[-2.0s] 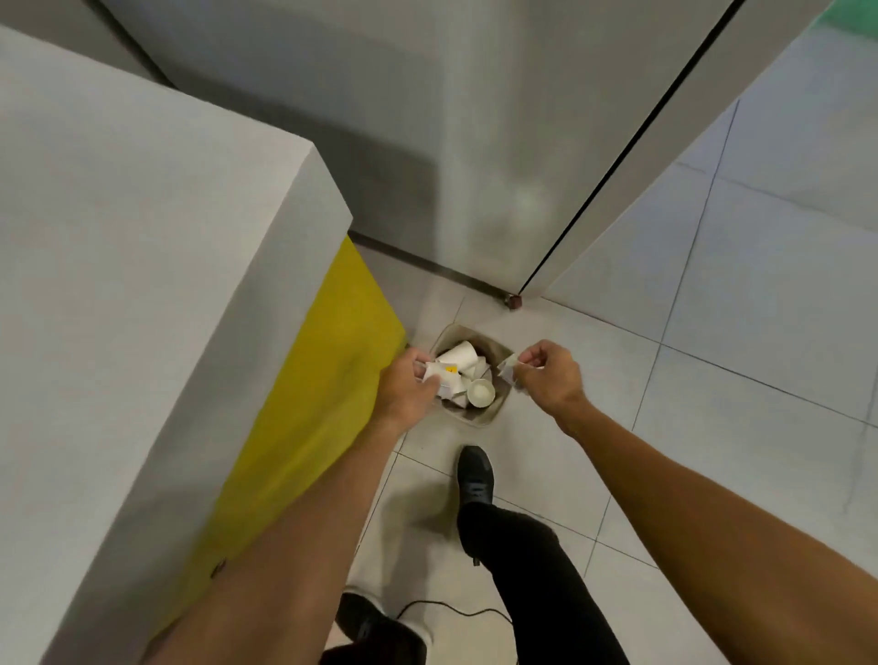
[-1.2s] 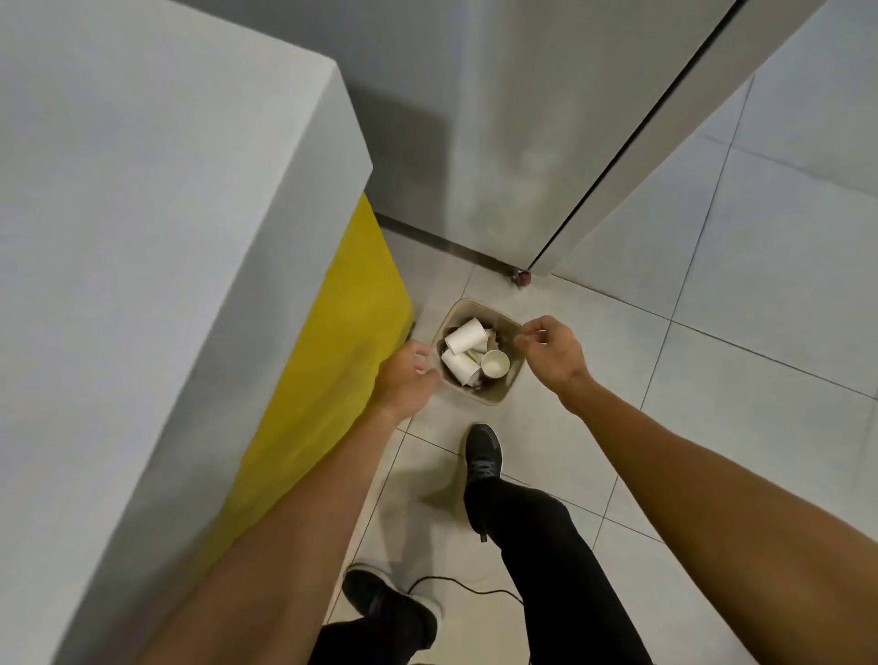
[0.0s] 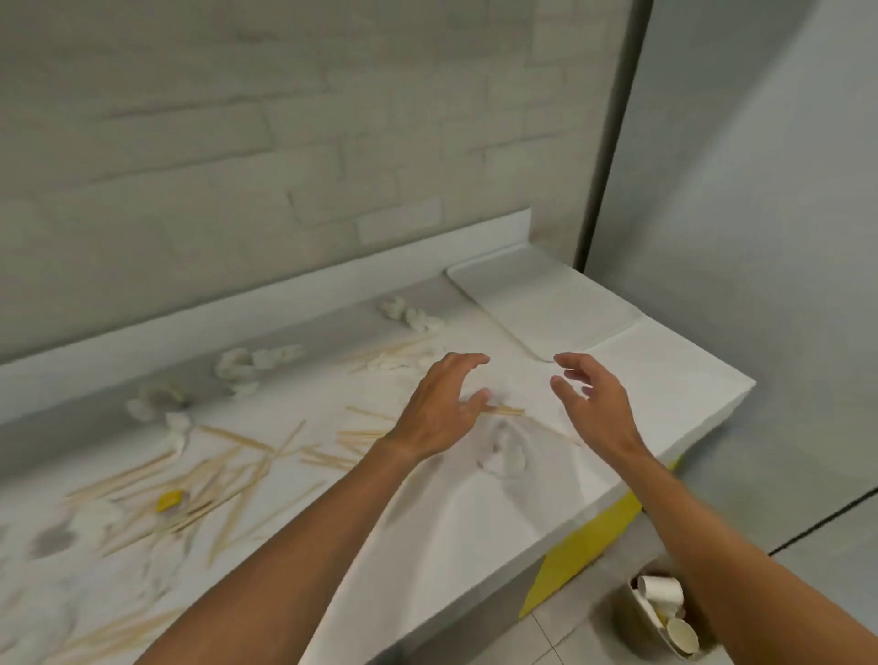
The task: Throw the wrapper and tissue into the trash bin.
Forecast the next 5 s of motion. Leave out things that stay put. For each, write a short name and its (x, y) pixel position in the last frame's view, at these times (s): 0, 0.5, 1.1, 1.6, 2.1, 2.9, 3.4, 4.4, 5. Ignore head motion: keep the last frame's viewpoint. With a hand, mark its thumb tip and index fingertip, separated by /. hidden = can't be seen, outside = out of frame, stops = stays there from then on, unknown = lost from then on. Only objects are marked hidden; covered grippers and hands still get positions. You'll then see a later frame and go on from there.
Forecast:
grey-white sachet wrapper: (52, 539) (52, 539) (52, 539) (52, 539) (49, 546) outside (151, 417) (106, 454) (90, 473)
white sachet wrapper with yellow logo: (170, 502) (170, 502) (170, 502) (161, 506) (173, 494) (188, 438) (213, 401) (137, 458) (117, 475)
small white wrapper: (166, 398) (166, 398) (166, 398) (166, 398) (166, 398) (166, 398) (166, 398) (177, 385) (184, 390)
left hand: (484, 388)/(486, 357) (242, 460)/(234, 427) (65, 540)/(52, 512) (40, 543)/(37, 521) (36, 551)/(47, 537) outside (160, 434)/(164, 420) (131, 451)/(129, 455) (122, 466)/(111, 483)
right hand: (555, 380)/(553, 359) (338, 405)/(327, 386) (188, 459)/(167, 458) (158, 504)/(137, 507) (174, 500)/(156, 500) (184, 442)/(162, 425) (213, 389)/(213, 384) (155, 397)/(158, 373) (183, 391)/(180, 387)

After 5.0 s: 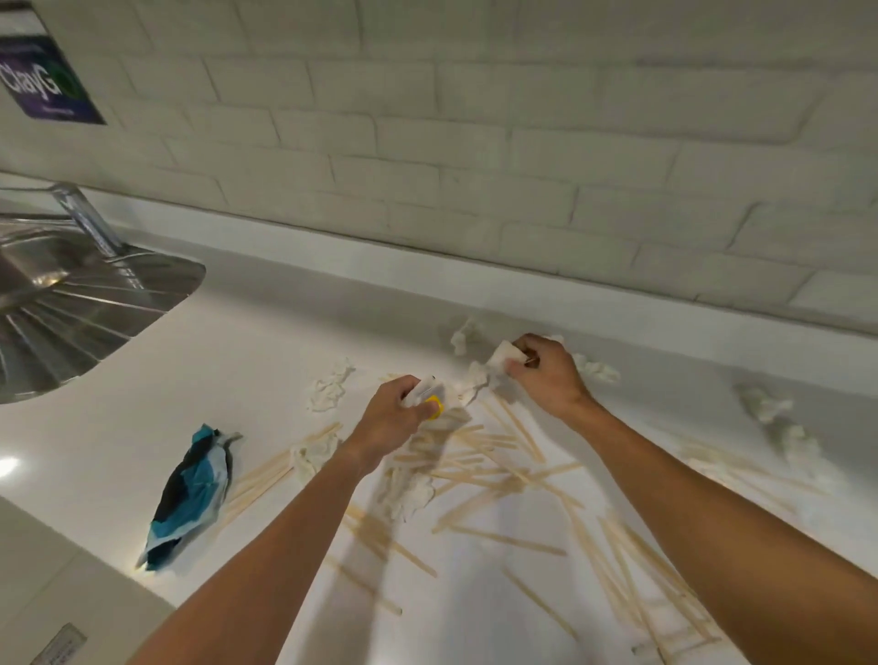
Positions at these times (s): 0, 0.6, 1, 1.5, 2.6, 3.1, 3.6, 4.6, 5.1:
grey-white sachet wrapper: (420, 391) (604, 499) outside outside hidden hidden hidden hidden hidden
white sachet wrapper with yellow logo: (432, 404) (616, 534) outside outside hidden hidden hidden hidden hidden
small white wrapper: (506, 357) (717, 558) outside outside hidden hidden hidden hidden hidden
crumpled white tissue: hidden hidden (735, 567) (735, 567) (735, 567) (735, 567) (735, 567) (704, 561) (724, 562)
left hand: (439, 403)/(425, 407) (614, 526)/(604, 516) outside outside outside outside outside (714, 594)/(748, 571) (734, 587)/(754, 597)
right hand: (510, 365)/(510, 361) (725, 577)/(725, 574) outside outside outside outside outside outside outside

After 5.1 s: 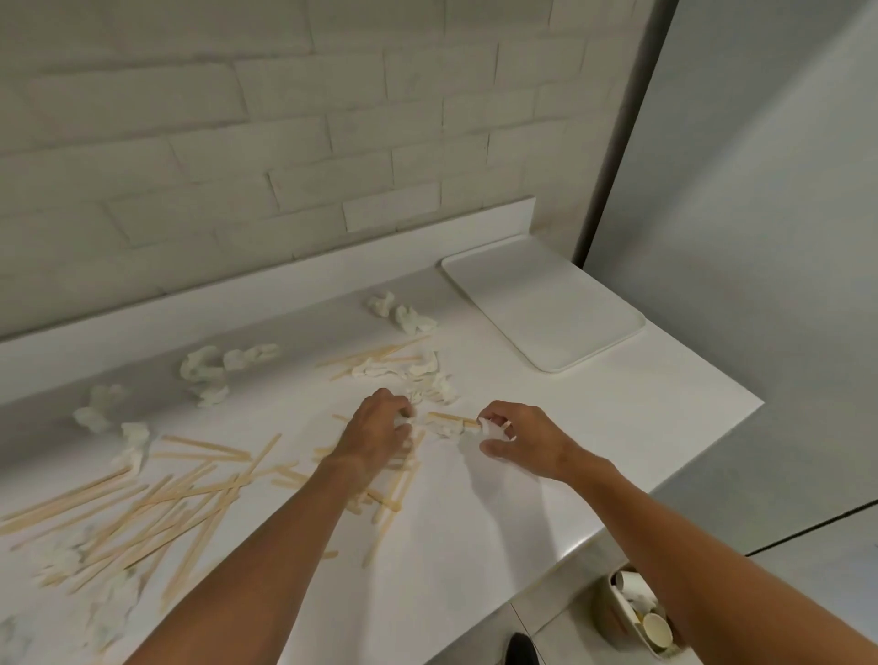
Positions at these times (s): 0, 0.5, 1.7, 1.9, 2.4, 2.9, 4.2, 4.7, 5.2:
crumpled white tissue: (491, 429) (450, 424) (787, 549) (781, 577) (719, 603) hidden hidden hidden hidden
crumpled white tissue: (405, 417) (381, 409) (742, 514) (742, 532) (685, 568) hidden hidden hidden hidden
crumpled white tissue: (420, 392) (420, 392) (420, 392) hidden hidden hidden hidden (410, 387) (386, 398)
left hand: (405, 427)/(414, 423) (393, 419)/(395, 399) (740, 523)/(750, 512) (738, 545)/(744, 534) (681, 577)/(683, 565) (679, 576)/(680, 559) (447, 418)/(458, 389) (411, 394)/(417, 375) (391, 403)/(399, 396)
right hand: (483, 445)/(481, 423) (449, 430)/(447, 422) (783, 554)/(790, 559) (787, 582)/(791, 583) (714, 602)/(721, 599) (726, 600)/(726, 587) (534, 423)/(532, 397) (450, 393)/(442, 370) (445, 393)/(439, 385)

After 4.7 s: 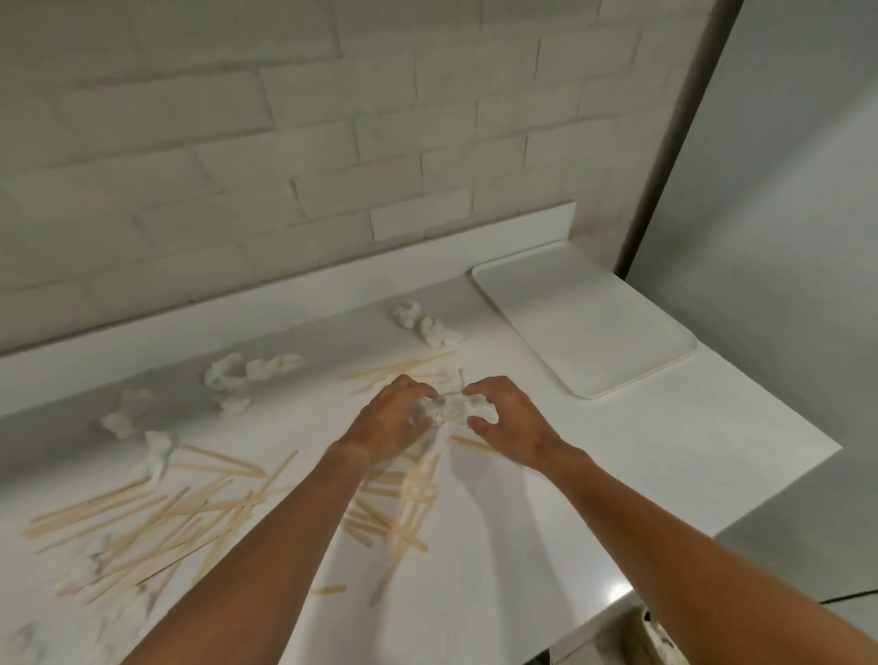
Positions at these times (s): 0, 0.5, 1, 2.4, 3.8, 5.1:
crumpled white tissue: (431, 409) (406, 418) (468, 458) (738, 633) hidden hidden
crumpled white tissue: (471, 407) (467, 412) (582, 463) outside hidden hidden
left hand: (431, 418)/(438, 397) (410, 425)/(418, 419) (478, 464)/(485, 463) (739, 641)/(747, 637) (811, 587)/(824, 552) (406, 392)/(409, 369)
right hand: (472, 419)/(465, 392) (468, 417)/(462, 408) (568, 462)/(566, 446) outside/(804, 658) (871, 599)/outside (444, 388)/(436, 366)

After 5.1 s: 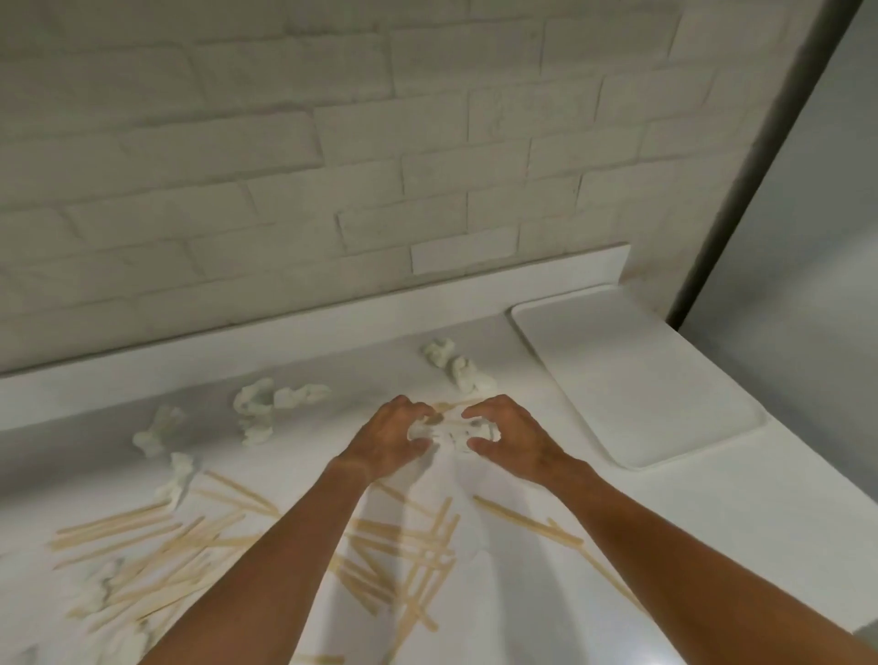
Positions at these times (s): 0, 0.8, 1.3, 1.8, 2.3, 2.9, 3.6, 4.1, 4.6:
crumpled white tissue: (427, 431) (463, 448) (700, 630) outside outside outside hidden hidden hidden
crumpled white tissue: (473, 429) (543, 464) outside outside outside hidden hidden hidden hidden
left hand: (431, 441)/(436, 416) (452, 449)/(448, 457) (677, 602)/(666, 611) outside outside outside outside (749, 617)/(767, 557) (489, 452)/(501, 406)
right hand: (471, 442)/(464, 416) (543, 460)/(548, 462) outside outside outside outside outside outside (603, 475)/(608, 435)

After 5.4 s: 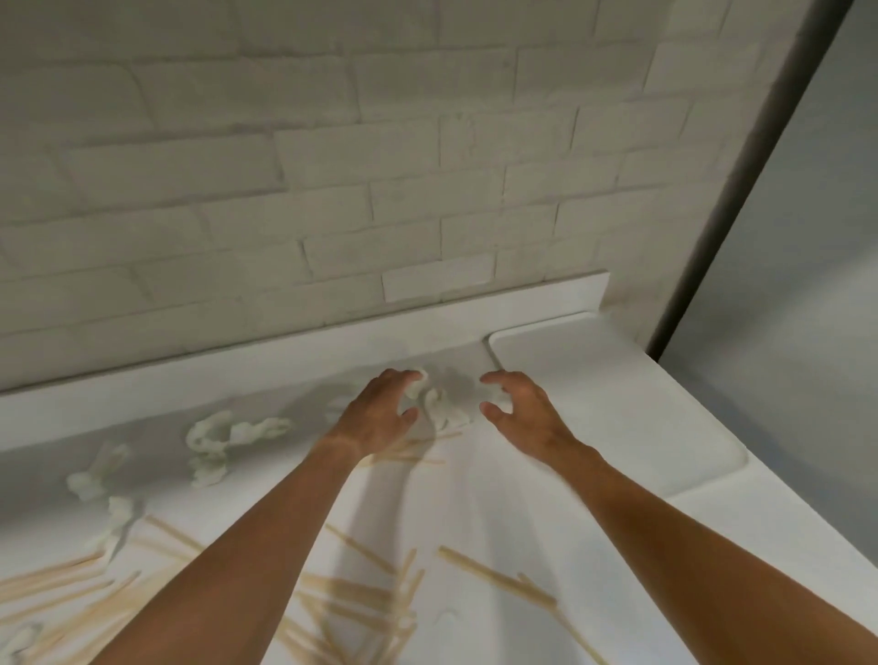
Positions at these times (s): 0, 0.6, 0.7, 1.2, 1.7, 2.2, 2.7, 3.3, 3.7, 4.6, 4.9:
crumpled white tissue: (417, 383) (412, 386) (404, 392) (410, 402) (587, 553) outside outside outside hidden hidden hidden
crumpled white tissue: (443, 410) (439, 403) (435, 399) (484, 410) (709, 617) outside outside outside hidden hidden hidden
left hand: (415, 408)/(421, 372) (408, 401)/(416, 388) (401, 399)/(408, 394) (408, 415)/(408, 417) (585, 563)/(578, 560) outside outside outside outside (385, 517)/(399, 442) (163, 505)/(173, 439)
right hand: (485, 405)/(481, 379) (434, 415)/(427, 404) (440, 405)/(433, 407) (491, 417)/(484, 418) (732, 635)/(733, 618) outside outside outside outside (496, 493)/(508, 440) (286, 433)/(284, 392)

